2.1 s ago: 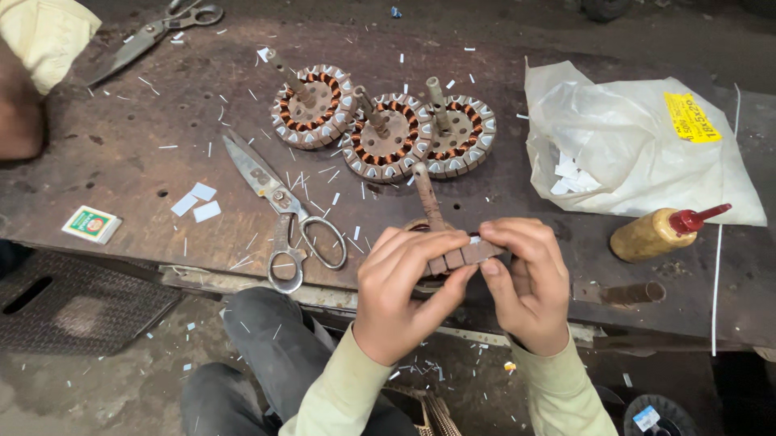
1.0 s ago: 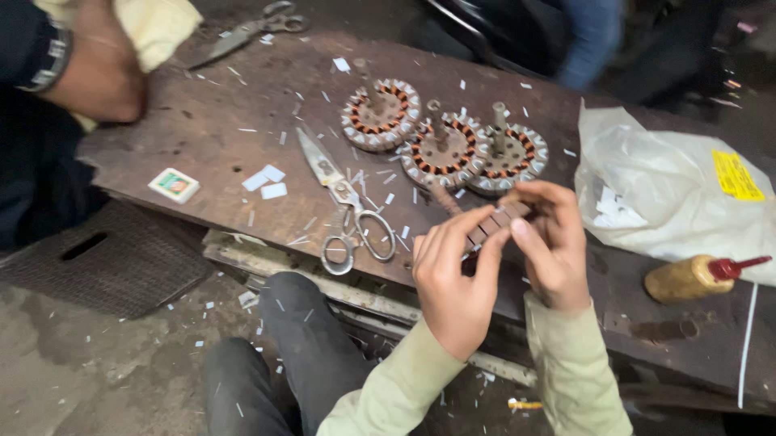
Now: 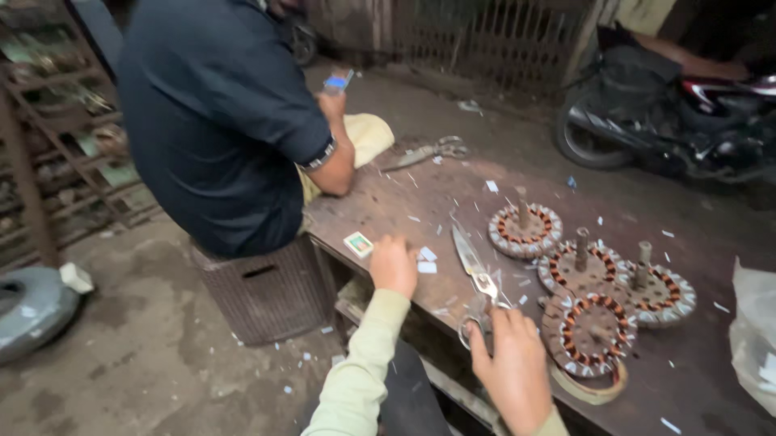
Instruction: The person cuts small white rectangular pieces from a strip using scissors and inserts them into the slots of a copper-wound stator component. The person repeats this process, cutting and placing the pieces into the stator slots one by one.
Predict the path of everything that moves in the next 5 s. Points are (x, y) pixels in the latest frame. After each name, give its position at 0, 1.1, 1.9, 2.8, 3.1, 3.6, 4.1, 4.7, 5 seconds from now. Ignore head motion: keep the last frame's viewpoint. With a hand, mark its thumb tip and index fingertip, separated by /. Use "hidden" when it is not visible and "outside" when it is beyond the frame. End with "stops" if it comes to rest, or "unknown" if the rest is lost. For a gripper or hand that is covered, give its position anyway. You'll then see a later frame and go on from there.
large steel scissors: (484, 283) (496, 355) (481, 342) (463, 375) (467, 375) (467, 386) (458, 400) (461, 402) (457, 384)
small white insulation piece: hidden hidden outside (451, 346) (456, 350) (456, 354) (452, 358) (456, 354) (445, 345)
right hand: (476, 329)/(491, 316) (478, 395)/(498, 396) (462, 416)/(452, 430) (448, 393)/(457, 384) (442, 402)/(454, 389) (425, 419)/(444, 401) (422, 425)/(442, 425) outside (420, 431)/(442, 427)

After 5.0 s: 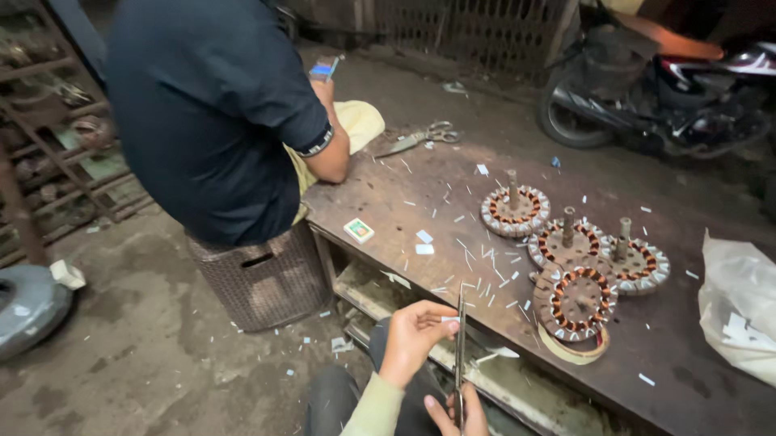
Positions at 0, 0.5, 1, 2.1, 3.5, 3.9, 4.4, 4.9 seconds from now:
large steel scissors: (460, 357) (439, 333) (440, 338) (466, 352) (458, 380) (446, 393) (452, 387) (451, 379)
small white insulation piece: (450, 320) (413, 304) (422, 316) (406, 274) (424, 275) (399, 263) (411, 267) (420, 284)
left hand: (455, 326)/(454, 314) (407, 316)/(405, 299) (414, 327)/(411, 309) (413, 283)/(414, 264) (416, 281)/(412, 263) (396, 265)/(384, 246) (411, 278)/(405, 259) (417, 288)/(414, 266)
right hand: (428, 400)/(448, 396) (401, 385)/(438, 370) (418, 382)/(449, 372) (439, 401)/(459, 407) outside outside outside outside/(451, 435)

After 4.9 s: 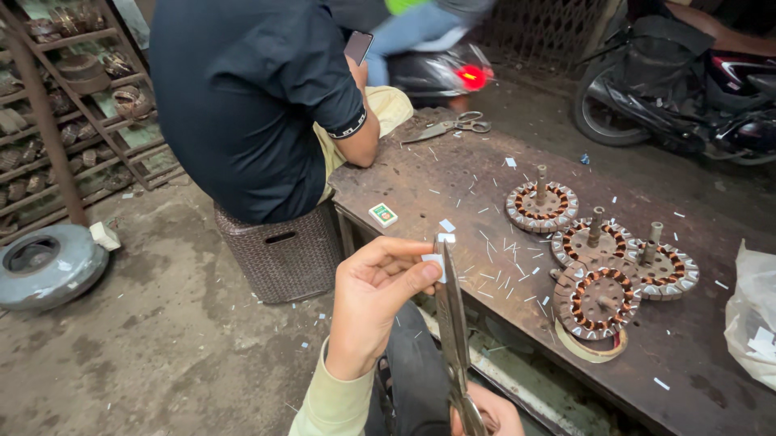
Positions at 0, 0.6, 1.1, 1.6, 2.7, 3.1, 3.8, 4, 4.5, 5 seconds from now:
large steel scissors: (456, 361) (471, 312) (493, 254) stops
small white insulation piece: (434, 265) (415, 244) (475, 286) (540, 322) (590, 283) (593, 277) (597, 268) (596, 270) (591, 269) hidden
left hand: (432, 270)/(430, 248) (413, 249)/(407, 230) (471, 294)/(471, 286) (534, 327)/(537, 318) (566, 285)/(566, 276) (574, 263)/(575, 253) (590, 280)/(575, 260) (594, 278)/(576, 261) stops
right hand: (454, 421)/(453, 414) (460, 360)/(475, 367) (498, 295)/(504, 288) (549, 335)/(550, 322) (591, 292)/(599, 285) (591, 269)/(595, 259) (605, 272)/(605, 251) (608, 273)/(598, 260) (602, 272)/(594, 262) (594, 268)/(593, 260)

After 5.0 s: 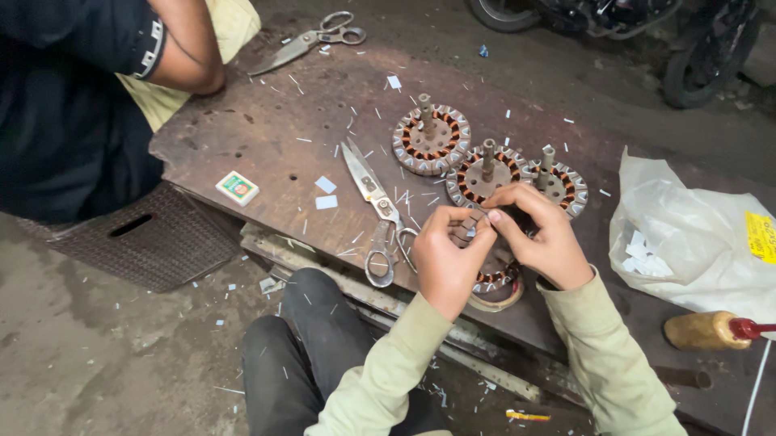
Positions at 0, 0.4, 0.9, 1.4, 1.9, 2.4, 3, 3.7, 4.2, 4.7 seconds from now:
large steel scissors: (383, 206) (383, 206) (384, 214) (393, 295) (380, 331) (379, 326) (379, 327) (379, 327) (388, 341) (395, 362)
small white insulation piece: hidden hidden hidden (353, 264) (365, 279) (364, 283) (366, 286) (370, 285) (353, 291) (352, 267)
left hand: (490, 223)/(469, 215) (331, 199)/(327, 182) (324, 187)/(320, 183) (351, 269)/(347, 251) (366, 284)/(357, 262) (366, 291)/(363, 274) (367, 291)/(365, 279) (367, 290)/(364, 277) (367, 298)/(365, 286) (354, 274)/(356, 255)
right hand: (492, 217)/(491, 207) (409, 279)/(416, 271) (381, 275)/(402, 257) (390, 360)/(397, 345) (363, 380)/(374, 376) (357, 365)/(378, 364) (353, 368)/(376, 367) (361, 360)/(380, 372) (375, 383)/(388, 392) (391, 418)/(397, 413)

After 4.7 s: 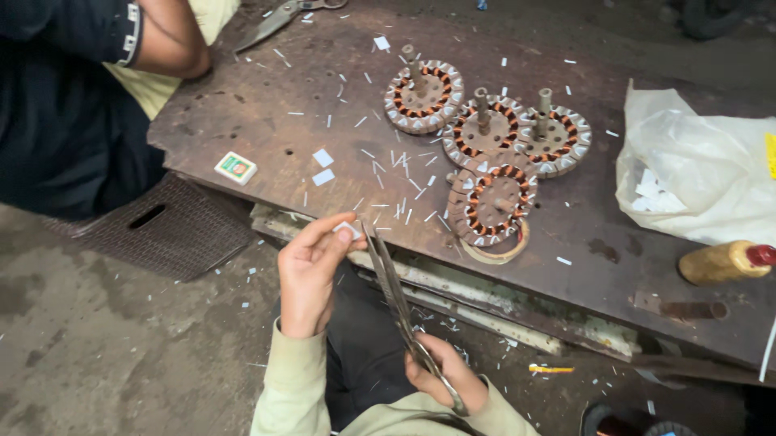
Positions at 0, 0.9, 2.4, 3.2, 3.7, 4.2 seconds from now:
large steel scissors: (404, 321) (417, 330) (415, 319) (421, 323) (422, 327) (423, 316)
small white insulation piece: (347, 230) (332, 256) hidden (336, 229) (352, 225) (363, 236)
left hand: (349, 236)/(350, 218) (331, 253)/(316, 231) (382, 373)/(406, 357) (355, 234)/(338, 212) (342, 234)/(334, 212) (362, 246)/(353, 221)
right hand: (404, 373)/(411, 368) (422, 387)/(428, 380) (419, 374)/(428, 373) (445, 390)/(435, 375) (446, 394)/(434, 377) (436, 389)/(443, 373)

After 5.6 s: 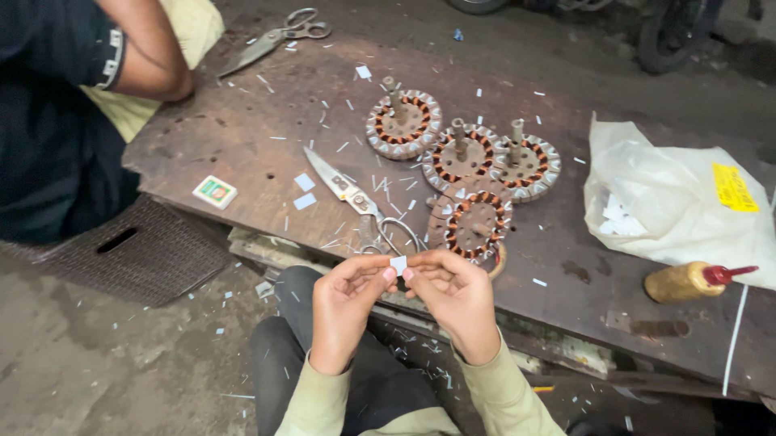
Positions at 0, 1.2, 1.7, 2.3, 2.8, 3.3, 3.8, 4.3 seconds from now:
copper-wound stator with shaft: (470, 222) (458, 226) (456, 240) (457, 252) (467, 248) (463, 247) stops
small white insulation piece: (399, 264) (440, 236) hidden hidden hidden (437, 233) stops
left hand: (390, 275)/(392, 259) (432, 256)/(416, 227) (442, 254)/(433, 231) (445, 258)/(430, 232) (449, 256)/(431, 229) (445, 242)/(432, 232) (450, 241)/(432, 230) (441, 236)/(429, 227)
right hand: (408, 274)/(407, 262) (448, 244)/(451, 232) (441, 240)/(446, 228) (441, 259)/(444, 232) (466, 246)/(449, 241) (445, 240)/(430, 214) stops

